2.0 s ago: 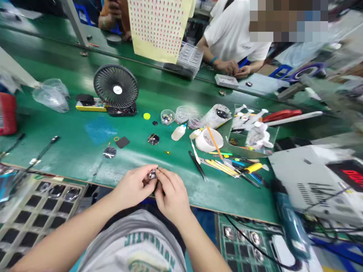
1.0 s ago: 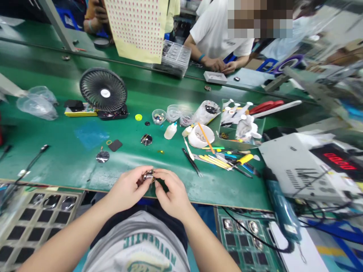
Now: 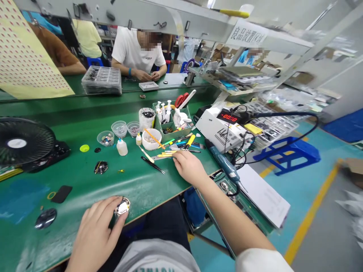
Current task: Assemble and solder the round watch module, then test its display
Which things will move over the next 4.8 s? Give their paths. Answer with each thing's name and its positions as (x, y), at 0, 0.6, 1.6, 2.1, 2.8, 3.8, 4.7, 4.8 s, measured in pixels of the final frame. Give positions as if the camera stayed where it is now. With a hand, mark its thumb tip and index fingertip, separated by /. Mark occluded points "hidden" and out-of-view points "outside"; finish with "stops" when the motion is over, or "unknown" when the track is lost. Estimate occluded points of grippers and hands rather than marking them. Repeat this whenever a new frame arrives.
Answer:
yellow pry stick: (166, 156) (167, 154) (160, 188) (152, 200) (138, 201) stops
left hand: (123, 215)/(122, 202) (123, 215)/(121, 202) (123, 213)/(122, 203) (121, 211)/(119, 206) (121, 208)/(119, 206) stops
right hand: (174, 159)/(172, 157) (174, 154)/(174, 157) (155, 188)/(154, 192) (138, 202)/(129, 201) (128, 202)/(122, 205) stops

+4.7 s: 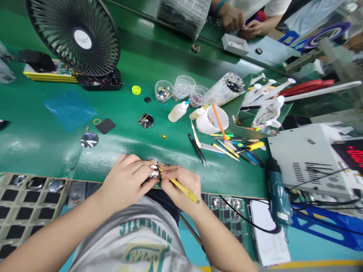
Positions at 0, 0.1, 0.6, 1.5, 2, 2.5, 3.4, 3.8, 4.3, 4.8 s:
yellow pry stick: (182, 188) (183, 189) (182, 189) (181, 190) (183, 190) (182, 190) (180, 188) (215, 158) (221, 154) (221, 154)
left hand: (156, 176)/(154, 174) (156, 176)/(154, 174) (155, 176)/(152, 175) (155, 176)/(151, 175) (155, 176)/(152, 175) (155, 177)/(151, 175) (156, 178)/(153, 175) (157, 181)/(157, 169) stops
right hand: (165, 176)/(161, 180) (165, 175)/(162, 179) (165, 175)/(161, 181) (165, 175)/(161, 180) (165, 175)/(163, 179) (164, 175)/(162, 179) (165, 176)/(162, 180) (216, 169)/(213, 171) (271, 151)/(263, 144) (262, 92)/(266, 94)

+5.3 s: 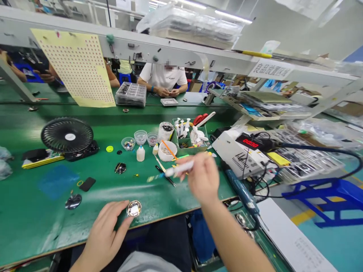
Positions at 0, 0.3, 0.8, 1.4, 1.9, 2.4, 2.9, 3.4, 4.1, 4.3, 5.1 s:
white syringe with blue tip: (183, 168) (157, 214) (171, 202) (158, 202) (154, 204) stops
thin needle cap: (152, 178) (126, 226) (96, 209) (94, 206) stops
left hand: (128, 219)/(129, 204) (117, 228)/(126, 223) (94, 211)/(91, 222) (133, 213)/(132, 203) (133, 213)/(131, 206) stops
right hand: (197, 157)/(192, 162) (167, 215)/(158, 202) (176, 206)/(169, 210) (164, 190)/(157, 210) (157, 189)/(153, 214) (156, 190)/(152, 214) stops

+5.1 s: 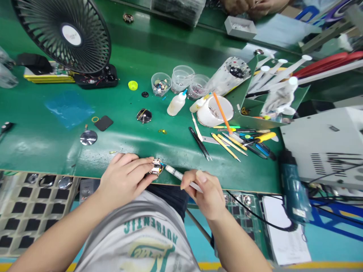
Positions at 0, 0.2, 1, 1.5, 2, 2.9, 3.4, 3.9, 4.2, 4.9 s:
white syringe with blue tip: (186, 180) (186, 180) (194, 183) (199, 168) (187, 176) stops
thin needle cap: (113, 152) (113, 152) (113, 152) (116, 150) (143, 154) (148, 156) (148, 157) (148, 156) (148, 156) (148, 160)
left hand: (154, 174)/(154, 167) (154, 174)/(154, 167) (155, 174)/(155, 166) (111, 153)/(111, 147) (133, 157)/(138, 157) (140, 158)/(143, 159) stops
right hand: (197, 170)/(180, 190) (197, 170)/(181, 191) (208, 175)/(188, 191) (199, 183)/(198, 177) (184, 178)/(180, 170) (181, 177)/(176, 170) (182, 177)/(178, 170) (181, 176)/(177, 169) (182, 177)/(178, 171) (183, 179)/(177, 172)

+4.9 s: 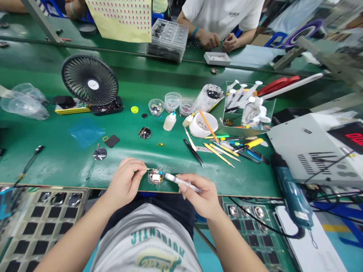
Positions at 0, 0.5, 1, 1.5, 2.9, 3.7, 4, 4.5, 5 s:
round watch module: (155, 177) (155, 177) (155, 177) (156, 179) (140, 162) (38, 146) (79, 158) (134, 164) (137, 164)
white syringe with blue tip: (182, 183) (182, 182) (184, 184) (197, 186) hidden hidden hidden hidden hidden
thin needle cap: (149, 169) (150, 170) (151, 173) (168, 177) hidden hidden hidden hidden hidden
left hand: (141, 170)/(146, 170) (142, 170)/(146, 170) (142, 172)/(148, 175) (148, 178)/(152, 169) (146, 169)/(132, 157) (47, 143)/(34, 144) (83, 161)/(70, 154) (135, 168)/(132, 160) (135, 161)/(135, 165)
right hand: (179, 184)/(175, 178) (179, 183)/(175, 177) (181, 184)/(176, 180) (198, 189)/(192, 184) (171, 143)/(164, 140) (158, 146)/(152, 144) (149, 151)/(144, 147) (136, 172)/(133, 167) (136, 173)/(134, 169)

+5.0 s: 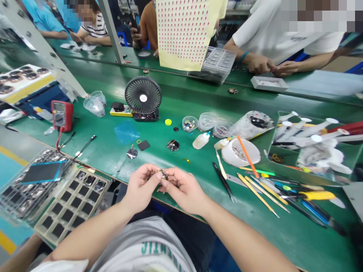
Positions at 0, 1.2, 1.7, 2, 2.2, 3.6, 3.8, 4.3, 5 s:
round watch module: (162, 174) (147, 170) (95, 137) (94, 135) (94, 136) (93, 135) (91, 137) (158, 191) (166, 192)
left hand: (162, 171)/(159, 174) (150, 173)/(148, 166) (99, 136)/(98, 135) (99, 136)/(97, 134) (99, 135)/(96, 135) (98, 135)/(96, 136) (96, 135)/(95, 136) (156, 193)/(161, 189) (161, 197)/(167, 189)

